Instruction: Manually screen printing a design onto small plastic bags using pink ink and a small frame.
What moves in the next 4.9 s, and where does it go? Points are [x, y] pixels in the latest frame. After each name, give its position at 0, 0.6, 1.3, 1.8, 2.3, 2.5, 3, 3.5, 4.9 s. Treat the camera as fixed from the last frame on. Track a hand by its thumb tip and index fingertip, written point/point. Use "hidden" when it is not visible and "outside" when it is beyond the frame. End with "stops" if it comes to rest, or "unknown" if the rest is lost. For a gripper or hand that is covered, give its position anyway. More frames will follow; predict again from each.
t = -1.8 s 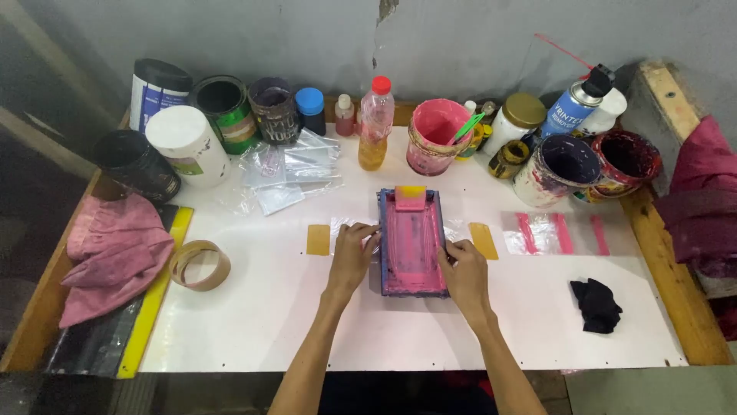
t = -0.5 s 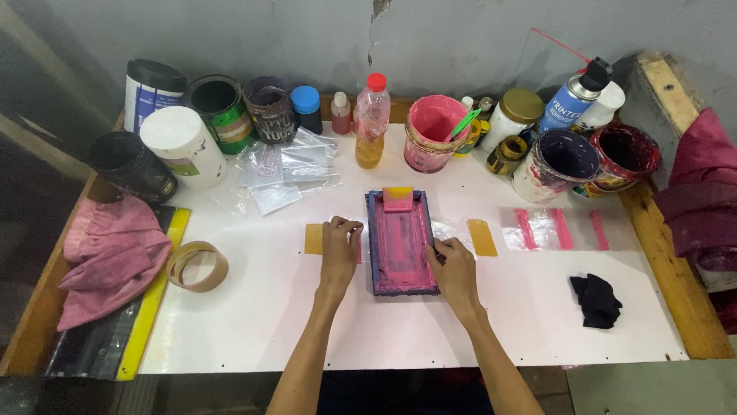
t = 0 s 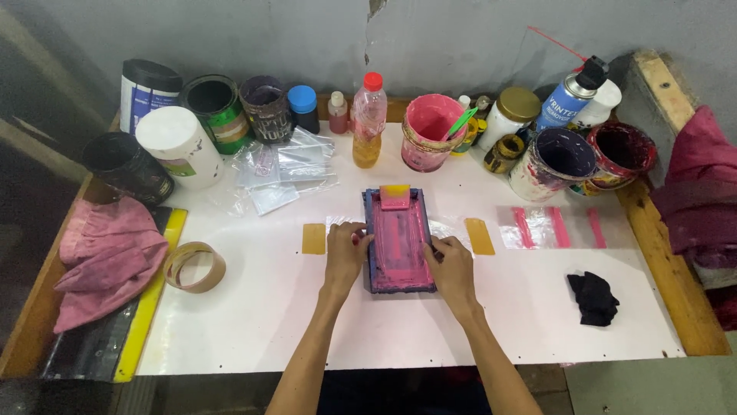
left hand: [372, 237]/[369, 230] [371, 233]/[368, 227] [370, 234]/[368, 229] [360, 224]/[366, 218] [373, 235]/[372, 220] stops
right hand: [424, 246]/[428, 239] [422, 244]/[427, 236] [422, 247]/[426, 238] [421, 247]/[427, 239] [423, 247]/[429, 238] [423, 247]/[428, 238] [408, 192]/[403, 182] [403, 194]/[393, 190] [403, 202]/[395, 201]

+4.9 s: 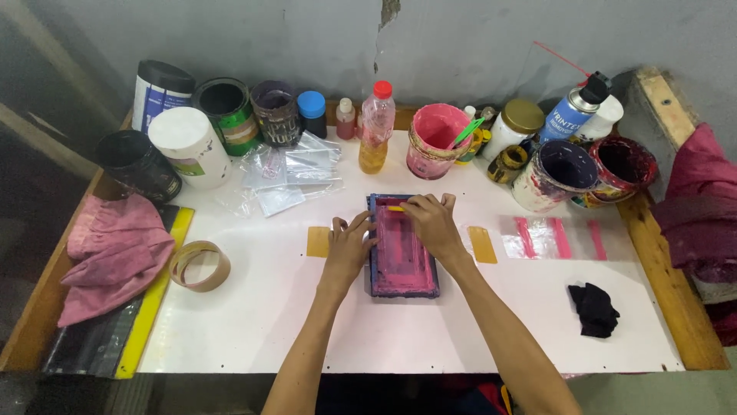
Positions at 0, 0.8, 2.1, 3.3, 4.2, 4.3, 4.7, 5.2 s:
small yellow squeegee with pink ink: [397, 210] [394, 230] [394, 215] [392, 210] [401, 224] [398, 212] [394, 204] [454, 202]
right hand: [408, 209]/[400, 207] [408, 231]/[398, 226] [409, 214]/[399, 215] [407, 209]/[399, 211] [418, 227]/[406, 222] [412, 213]/[404, 213] [403, 201]/[399, 200] [433, 220]/[427, 204]

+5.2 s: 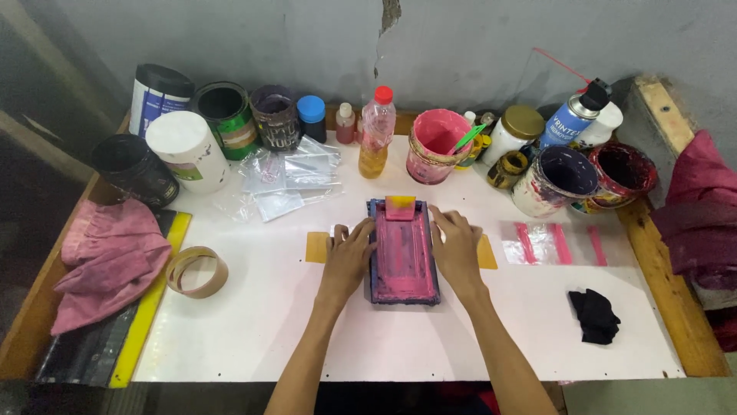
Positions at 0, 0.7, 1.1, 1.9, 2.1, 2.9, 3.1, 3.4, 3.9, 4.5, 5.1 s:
small blue screen printing frame with pink ink: [403, 252] [401, 253] [403, 252] [440, 249] [463, 249] [444, 254] stops
left hand: [372, 241]/[376, 227] [334, 248]/[338, 242] [332, 251]/[337, 242] [332, 250]/[337, 242] [330, 250]/[333, 240] [427, 282]/[420, 266] [424, 284]/[418, 265] stops
right hand: [434, 225]/[427, 209] [429, 271]/[435, 265] [430, 270]/[433, 266] [469, 272]/[470, 267] [495, 275]/[492, 274] [475, 273]/[477, 270] stops

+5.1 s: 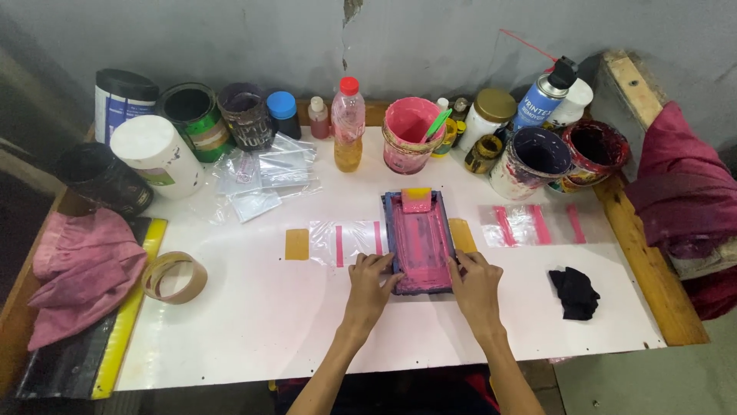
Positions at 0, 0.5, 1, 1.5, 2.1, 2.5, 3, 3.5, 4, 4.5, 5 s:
small yellow squeegee with pink ink: [417, 199] [417, 199] [417, 197] [416, 212] [411, 213] [410, 211] [409, 206] [413, 231] [417, 260] [404, 201] [410, 233]
left hand: [401, 273]/[394, 256] [397, 259]/[395, 230] stops
right hand: [448, 257]/[454, 251] [436, 208]/[427, 195] [429, 205]/[418, 196] [428, 216]/[417, 215] [423, 213]/[416, 212] [422, 211]/[416, 209] [421, 205]/[417, 205] [433, 238]/[421, 233] [443, 263]/[427, 260] [422, 202]/[414, 203] [430, 235]/[417, 233]

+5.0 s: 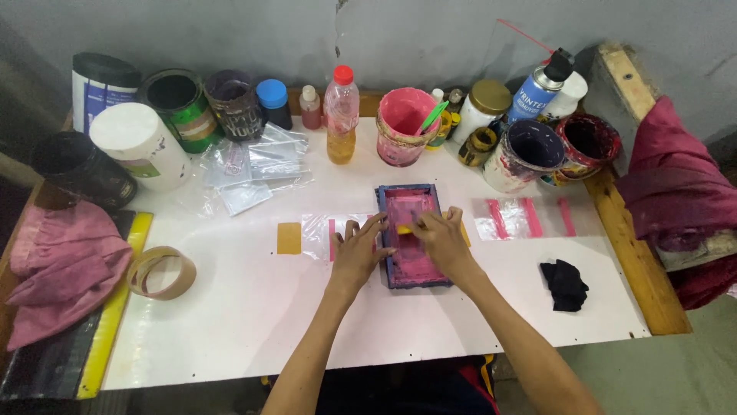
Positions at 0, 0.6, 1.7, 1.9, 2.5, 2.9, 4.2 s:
small yellow squeegee with pink ink: [408, 231] [412, 261] [407, 209] [408, 209] [405, 207] [411, 246] [403, 208]
right hand: [424, 230]/[411, 228] [435, 263]/[418, 262] [422, 208]/[407, 208] [422, 207]/[409, 207] [420, 204]/[408, 206] [430, 248]/[415, 247] [420, 209]/[407, 210]

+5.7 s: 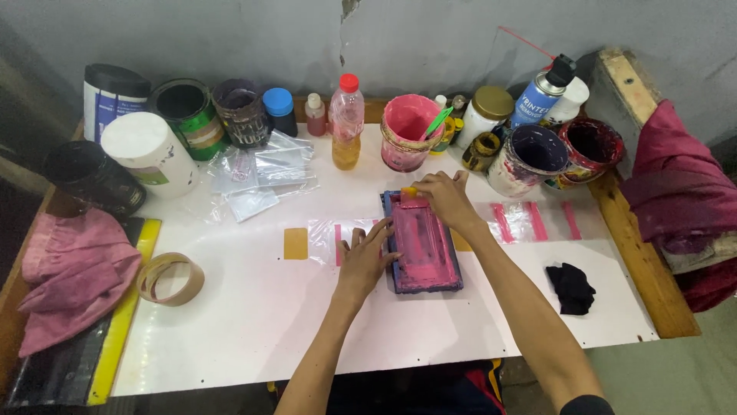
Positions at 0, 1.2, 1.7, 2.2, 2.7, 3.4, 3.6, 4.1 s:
small blue screen printing frame with pink ink: [420, 241] [420, 241] [422, 239] [466, 227] [416, 242] [226, 272] stops
small yellow squeegee with pink ink: [412, 196] [221, 220] stops
left hand: [399, 254]/[393, 232] [307, 243]/[311, 235] [304, 245]/[312, 236] [330, 231]/[320, 210] [376, 244]/[377, 229] [192, 277]/[186, 264] [190, 279]/[182, 263] [296, 233]/[304, 224]
right hand: [420, 191]/[410, 188] [449, 261]/[453, 256] [454, 260]/[454, 254] [496, 256]/[497, 250] [449, 270]/[447, 266] [263, 289]/[267, 293] [261, 290]/[265, 293] [389, 243]/[385, 243]

